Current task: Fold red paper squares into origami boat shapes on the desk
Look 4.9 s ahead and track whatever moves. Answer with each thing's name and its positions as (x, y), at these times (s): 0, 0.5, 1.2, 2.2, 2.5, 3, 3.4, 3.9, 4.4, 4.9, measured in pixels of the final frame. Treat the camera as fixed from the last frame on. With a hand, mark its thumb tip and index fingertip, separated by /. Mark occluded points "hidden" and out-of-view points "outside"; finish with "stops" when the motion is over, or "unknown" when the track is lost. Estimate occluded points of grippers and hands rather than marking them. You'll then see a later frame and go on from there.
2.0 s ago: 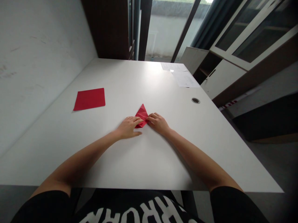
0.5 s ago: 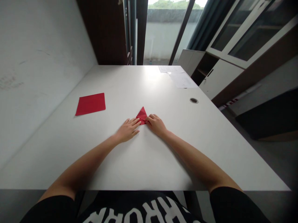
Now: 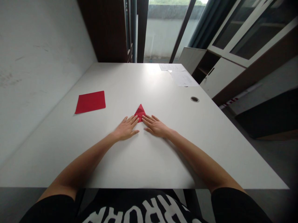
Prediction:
folded red origami paper: (140, 115) (141, 115) (143, 121) (144, 122) (143, 120) (140, 117) stops
left hand: (139, 131)/(140, 120) (134, 123)/(138, 118) (136, 121)/(137, 120) (137, 119)/(137, 122) (136, 118)/(137, 116) (135, 118)/(137, 116) (136, 118)/(136, 114) (137, 119)/(136, 113) (135, 119)/(133, 111) (140, 119)/(139, 113)
right hand: (145, 129)/(141, 119) (146, 125)/(142, 118) (147, 118)/(148, 121) (146, 118)/(146, 121) (147, 117)/(146, 115) (146, 122)/(144, 120) (145, 124)/(142, 117) (145, 123)/(143, 117) (146, 120)/(144, 119) (147, 118)/(147, 119)

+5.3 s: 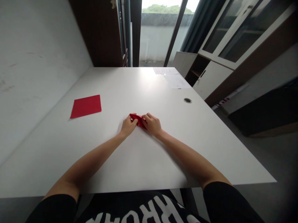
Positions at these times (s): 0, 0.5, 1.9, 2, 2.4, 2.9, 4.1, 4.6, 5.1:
left hand: (136, 119)/(137, 114) (136, 116)/(140, 110) (135, 119)/(141, 111) (135, 120)/(142, 110) (135, 119)/(141, 115) (133, 122)/(139, 116) (140, 135)/(144, 126) (140, 135)/(144, 126) (139, 125)/(143, 120)
right hand: (143, 119)/(143, 120) (147, 117)/(145, 115) (152, 117)/(147, 112) (151, 117)/(146, 112) (149, 119)/(145, 116) (149, 117)/(146, 118) (148, 121)/(144, 114) (158, 127)/(153, 120) (150, 130)/(145, 121)

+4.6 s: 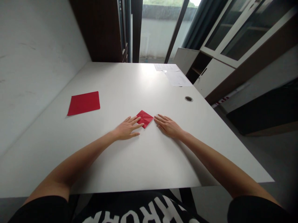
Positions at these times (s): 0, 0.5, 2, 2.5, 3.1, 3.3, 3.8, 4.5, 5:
folded red origami paper: (144, 119) (143, 120) (143, 121) (142, 120) (142, 124) (142, 124) (142, 125) (143, 125) (138, 120)
left hand: (139, 134)/(144, 125) (138, 124)/(142, 118) (140, 126)/(142, 119) (140, 126)/(141, 122) (134, 122)/(136, 123) (134, 122)/(136, 122) (134, 121)/(134, 121) (139, 130)/(145, 123) (138, 127)/(138, 116)
right hand: (158, 126)/(153, 119) (150, 128)/(145, 120) (148, 122)/(145, 119) (147, 120)/(145, 120) (147, 120)/(149, 125) (147, 120)/(148, 124) (148, 120)/(150, 122) (147, 119)/(151, 123) (144, 125)/(139, 119)

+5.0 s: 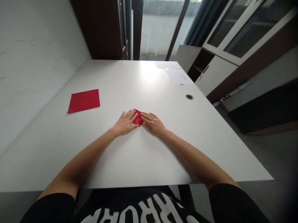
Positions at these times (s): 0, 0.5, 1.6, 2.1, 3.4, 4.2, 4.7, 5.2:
folded red origami paper: (138, 118) (139, 117) (137, 125) (138, 126) (145, 118) (141, 118) stops
left hand: (138, 125)/(139, 114) (137, 120)/(138, 114) (134, 119)/(132, 118) (135, 117)/(134, 118) (135, 117)/(136, 112) (133, 121)/(134, 123) (134, 120)/(132, 123) (135, 120)/(137, 120)
right hand: (144, 123)/(139, 117) (144, 122)/(141, 117) (142, 121)/(140, 118) (144, 120)/(146, 122) (148, 117)/(146, 119) (147, 123)/(146, 124) (148, 118)/(150, 121) (147, 119)/(150, 120)

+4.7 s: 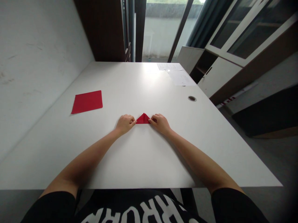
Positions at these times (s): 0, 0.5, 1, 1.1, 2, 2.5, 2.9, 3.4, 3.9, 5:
left hand: (136, 121)/(134, 124) (136, 121)/(139, 122) (136, 123)/(144, 122) (137, 123)/(143, 121) (134, 128)/(139, 119) (133, 129)/(137, 120) (136, 124)/(141, 117) (137, 118)/(140, 118) (140, 118)/(139, 118) (136, 115)/(140, 108)
right hand: (150, 120)/(152, 123) (149, 120)/(152, 122) (148, 120)/(151, 121) (149, 121)/(149, 120) (146, 128)/(140, 125) (145, 127)/(141, 121) (146, 125)/(140, 120) (148, 122)/(144, 118) (148, 120)/(145, 116) (144, 116)/(142, 109)

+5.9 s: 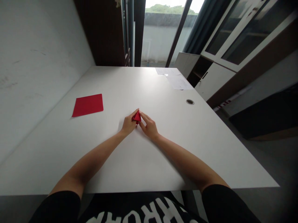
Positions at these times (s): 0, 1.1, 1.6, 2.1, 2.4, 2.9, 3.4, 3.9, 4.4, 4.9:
folded red origami paper: (137, 117) (142, 121) (141, 119) (141, 117) (141, 118) (142, 121) (142, 120) (142, 122) (141, 119) (140, 118)
left hand: (135, 120)/(139, 109) (137, 122)/(142, 114) (139, 121)/(139, 111) (139, 118)/(137, 117) (138, 117)/(137, 115) (138, 119)/(139, 117) (139, 121)/(139, 120) (139, 119)/(142, 114) (136, 117)/(138, 116) (135, 114)/(137, 116)
right hand: (140, 121)/(139, 111) (147, 119)/(145, 117) (146, 119)/(144, 116) (144, 120)/(143, 116) (145, 119)/(143, 120) (145, 118)/(147, 123) (147, 116)/(146, 117) (146, 117)/(147, 120) (146, 117)/(145, 119) (146, 118)/(143, 118)

